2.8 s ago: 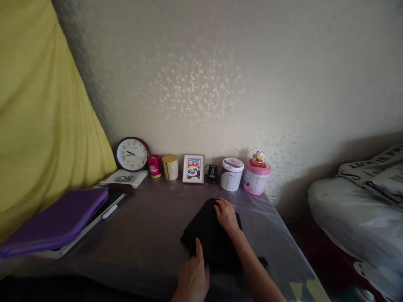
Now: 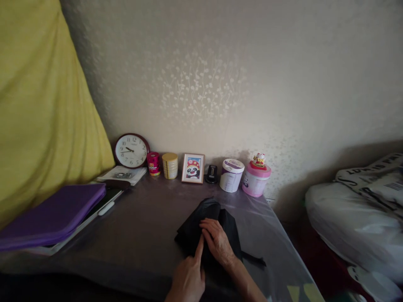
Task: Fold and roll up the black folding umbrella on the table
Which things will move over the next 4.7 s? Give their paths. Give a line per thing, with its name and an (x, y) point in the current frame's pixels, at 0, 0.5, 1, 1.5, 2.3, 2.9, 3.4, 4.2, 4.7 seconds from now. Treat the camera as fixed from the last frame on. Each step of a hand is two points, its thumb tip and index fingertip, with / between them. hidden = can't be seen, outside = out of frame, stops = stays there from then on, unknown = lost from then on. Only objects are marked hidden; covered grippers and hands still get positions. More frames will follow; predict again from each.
left hand: (199, 269)/(200, 238) (199, 268)/(198, 236) (198, 266)/(193, 237) (199, 265)/(193, 238) (199, 268)/(194, 240) (198, 268)/(194, 240) (199, 267)/(193, 240) (199, 265)/(191, 240) (197, 266)/(189, 244)
right hand: (205, 229)/(199, 224) (212, 202)/(211, 197) (209, 202)/(207, 200) (232, 222)/(228, 219) (243, 237)/(240, 231) (230, 223)/(227, 216) (238, 225)/(235, 226) (215, 202)/(215, 201) (201, 208)/(205, 202)

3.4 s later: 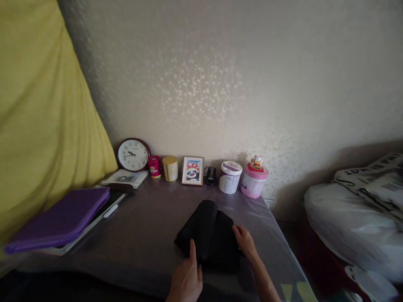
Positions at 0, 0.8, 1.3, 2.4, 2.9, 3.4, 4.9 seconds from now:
left hand: (197, 266)/(192, 241) (196, 265)/(190, 241) (195, 265)/(188, 244) (196, 268)/(190, 238) (193, 260)/(185, 236) (193, 275)/(193, 240) (193, 261)/(192, 266)
right hand: (235, 226)/(233, 227) (212, 205)/(213, 203) (199, 210)/(203, 204) (210, 202)/(208, 200) (224, 212)/(223, 213) (205, 215)/(210, 213) unknown

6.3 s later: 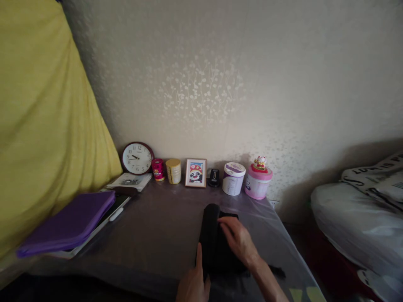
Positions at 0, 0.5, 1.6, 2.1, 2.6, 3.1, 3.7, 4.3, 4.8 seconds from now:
right hand: (225, 226)/(220, 222) (213, 205)/(212, 203) unknown

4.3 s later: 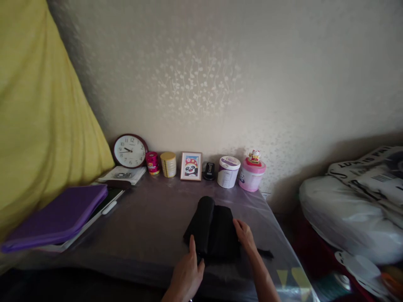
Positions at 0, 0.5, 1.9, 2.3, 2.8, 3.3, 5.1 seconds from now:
right hand: (235, 219)/(231, 223) (224, 218)/(223, 217) (194, 214)/(193, 210) (194, 218)/(191, 214) (195, 219)/(191, 221) (210, 198)/(208, 196) (190, 228)/(189, 221)

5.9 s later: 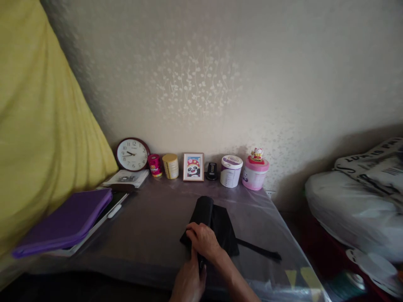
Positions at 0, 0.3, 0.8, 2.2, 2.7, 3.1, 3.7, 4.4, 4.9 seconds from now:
right hand: (190, 230)/(186, 230) (199, 232)/(192, 233) (198, 207)/(195, 209) (207, 219)/(208, 211) (195, 225)/(197, 215) (192, 230)/(190, 224) (192, 231)/(187, 227) (198, 207)/(194, 207) (226, 207)/(224, 205)

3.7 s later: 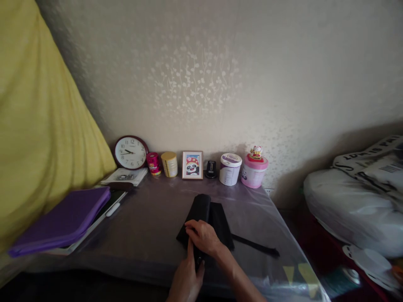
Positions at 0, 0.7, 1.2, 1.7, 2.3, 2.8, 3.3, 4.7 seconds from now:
right hand: (191, 229)/(186, 225) (197, 205)/(193, 205) (225, 205)/(223, 203) unknown

